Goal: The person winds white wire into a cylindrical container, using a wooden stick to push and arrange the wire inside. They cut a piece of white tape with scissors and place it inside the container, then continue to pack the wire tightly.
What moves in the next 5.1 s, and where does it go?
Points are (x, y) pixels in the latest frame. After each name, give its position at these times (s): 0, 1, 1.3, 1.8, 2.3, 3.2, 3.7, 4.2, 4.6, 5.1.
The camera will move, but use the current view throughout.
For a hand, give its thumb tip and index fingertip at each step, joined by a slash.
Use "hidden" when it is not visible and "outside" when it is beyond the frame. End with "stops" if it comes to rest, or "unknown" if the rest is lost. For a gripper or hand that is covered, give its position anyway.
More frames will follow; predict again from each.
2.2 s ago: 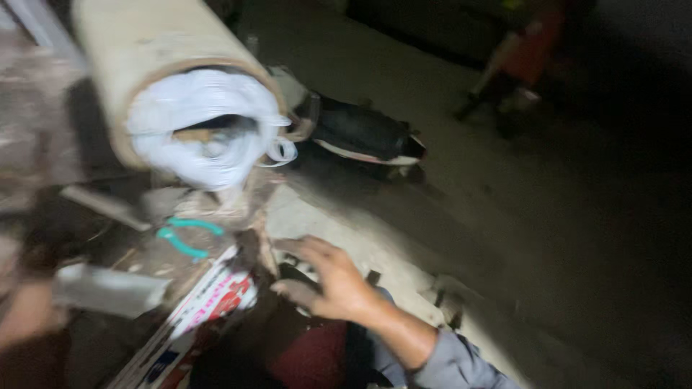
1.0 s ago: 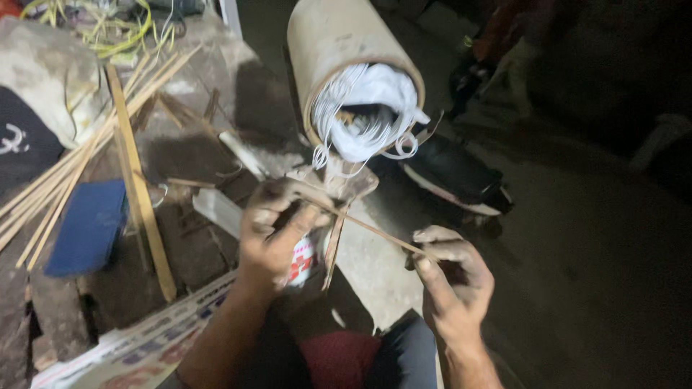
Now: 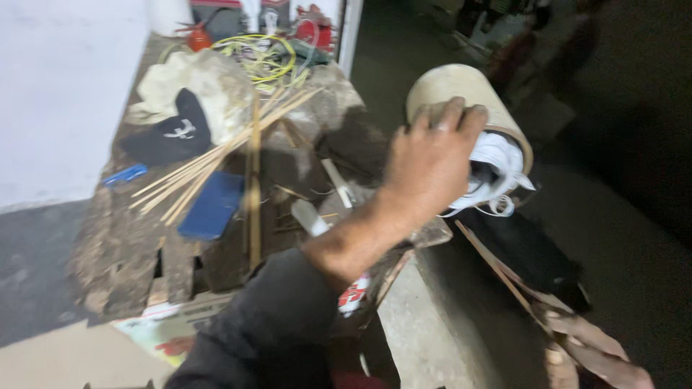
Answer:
beige cylinder with white wire windings: (471, 135) (481, 133) (481, 133) (481, 133) (481, 133) (495, 138) (500, 131) (479, 140) (477, 137) (473, 132)
thin wooden stick: (500, 270) (485, 226) (481, 213) (470, 202) (474, 198) (466, 184) hidden hidden hidden hidden
flat metal blade tool: (535, 294) (493, 270) (495, 263) (492, 254) (486, 247) (468, 196) (471, 191) (484, 199) (477, 210) (477, 197)
left hand: (456, 155)/(476, 111) (558, 177)/(644, 122) (470, 219)/(478, 213) (458, 255)/(479, 213) (459, 242)/(481, 219) (480, 112)/(495, 116) (481, 121)/(498, 113) (475, 115)/(491, 113) (478, 112)/(490, 111) (477, 109)/(488, 110)
right hand: (559, 316)/(573, 319) (504, 285)/(526, 301) (493, 267)/(511, 276) (498, 278)/(501, 264) (479, 268)/(502, 267) (478, 222)/(470, 210) (470, 216)/(475, 197) (474, 222)/(485, 202) (472, 214)/(482, 182) (473, 197)/(481, 167)

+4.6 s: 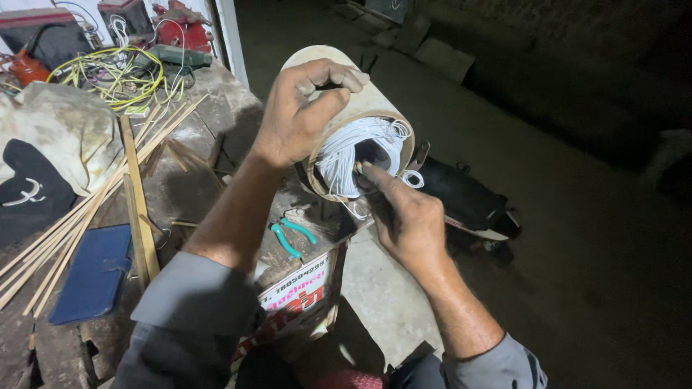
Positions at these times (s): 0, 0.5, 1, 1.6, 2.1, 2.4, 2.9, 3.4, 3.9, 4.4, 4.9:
beige cylinder with white wire windings: (348, 121) (342, 117) (343, 117) (350, 119) (344, 119) (342, 119) (338, 121) stops
flat metal blade tool: (373, 194) (368, 182) (369, 183) (361, 183) (377, 189) (367, 189) (364, 190) (369, 189) (373, 188) (378, 187) (378, 198)
left hand: (340, 94)/(353, 90) (338, 91)/(351, 89) (338, 93)/(351, 90) (336, 93)/(349, 92) (336, 94)/(349, 91) (334, 92)/(349, 90) (331, 93)/(348, 90) (333, 90)/(347, 90) (336, 88)/(346, 88) (326, 93)/(342, 93) (325, 96)/(343, 93)
right hand: (372, 199)/(369, 166) (366, 182)/(363, 151) (364, 184)/(359, 152) (364, 185)/(360, 158) (377, 199)/(377, 162) (368, 192)/(359, 166) (374, 193)/(370, 180) (372, 191)/(375, 179) (367, 186)/(376, 168) (374, 188)/(370, 177) (363, 194)/(368, 177)

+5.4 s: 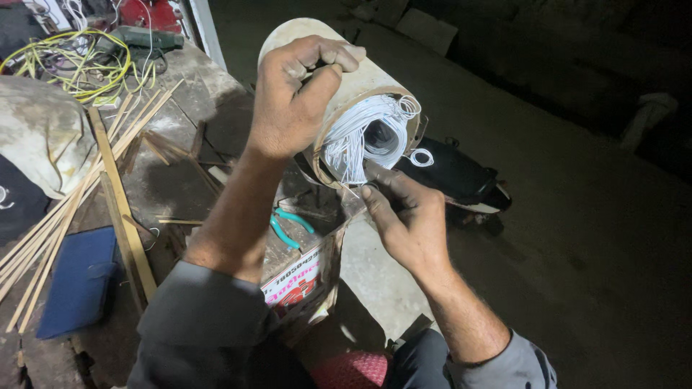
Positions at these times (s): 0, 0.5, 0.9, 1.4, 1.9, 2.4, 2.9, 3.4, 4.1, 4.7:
flat metal blade tool: (384, 187) (387, 182) hidden hidden hidden (385, 182) (446, 194) (385, 199) (413, 208) (396, 199)
left hand: (330, 71)/(348, 69) (329, 72)/(347, 70) (346, 65)/(355, 53) (362, 58)/(372, 52) (335, 71)/(349, 68) (325, 75)/(344, 70) (328, 73)/(342, 74) (325, 74)/(345, 69) (326, 75)/(347, 72) (354, 81)/(354, 73)
right hand: (367, 192)/(366, 168) (370, 180)/(369, 147) (393, 170)/(394, 164) (400, 176)/(416, 166) (379, 177)/(390, 172) (390, 181)/(389, 169) (470, 183)/(476, 177) (369, 196)/(370, 171) (386, 205)/(387, 188) (372, 189)/(398, 170)

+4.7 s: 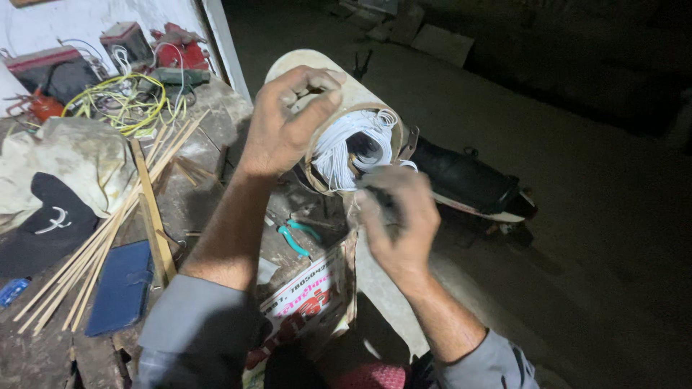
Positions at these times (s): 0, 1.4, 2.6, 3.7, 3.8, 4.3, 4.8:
beige cylinder with white wire windings: (335, 119) (331, 129) (336, 113) (336, 118) (332, 119) (344, 135) (336, 121)
flat metal blade tool: (381, 200) (385, 214) (371, 197) hidden hidden (363, 182) (366, 200)
left hand: (333, 99)/(336, 92) (307, 209)/(293, 194) (342, 174)/(337, 143) (349, 188)/(343, 163) (334, 178)/(332, 158) (337, 188)/(339, 167) (345, 183)/(342, 164)
right hand: (360, 192)/(381, 174) (373, 216)/(378, 187) (360, 199)/(371, 183) (378, 199)/(356, 174) (379, 199)/(352, 174) (371, 187)/(361, 180) (375, 195)/(365, 179)

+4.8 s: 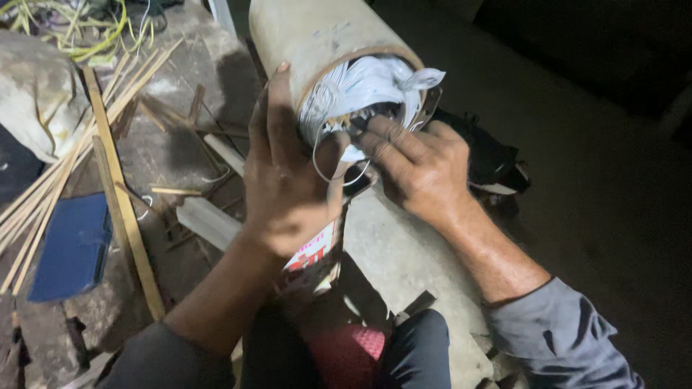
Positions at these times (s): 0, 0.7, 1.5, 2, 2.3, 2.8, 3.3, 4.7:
flat metal blade tool: (366, 166) (369, 203) (372, 187) (367, 181) (380, 187) (379, 177) (371, 136) (377, 154)
left hand: (342, 144)/(341, 119) (320, 181)/(303, 159) (325, 155)/(317, 130) (326, 137)/(299, 101) (322, 136)/(304, 95) (322, 137)/(307, 100) (324, 138)/(308, 100) (340, 133)/(337, 120)
right hand: (376, 160)/(366, 140) (359, 211)/(360, 173) (350, 187)/(364, 178) (343, 166)/(365, 168) (355, 179)/(376, 168) (374, 166)/(376, 156) (392, 146)/(373, 130) (367, 156)/(369, 133)

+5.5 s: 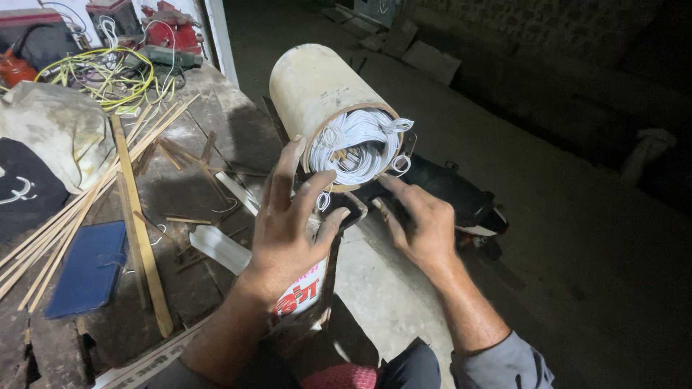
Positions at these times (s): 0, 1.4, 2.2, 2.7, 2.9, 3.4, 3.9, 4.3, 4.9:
left hand: (343, 213)/(329, 173) (346, 170)/(285, 124) (342, 179)/(285, 127) (327, 166)/(295, 114) (330, 161)/(298, 115) (343, 164)/(289, 109) (337, 162)/(292, 113) (337, 164)/(289, 111) (315, 207)/(295, 182)
right hand: (380, 203)/(384, 175) (361, 172)/(345, 194) (353, 179)/(348, 199) (352, 182)/(347, 199) (352, 183)/(346, 195) (361, 192)/(369, 164) (365, 189)/(364, 174) (358, 194)/(359, 173) (341, 190)/(339, 171)

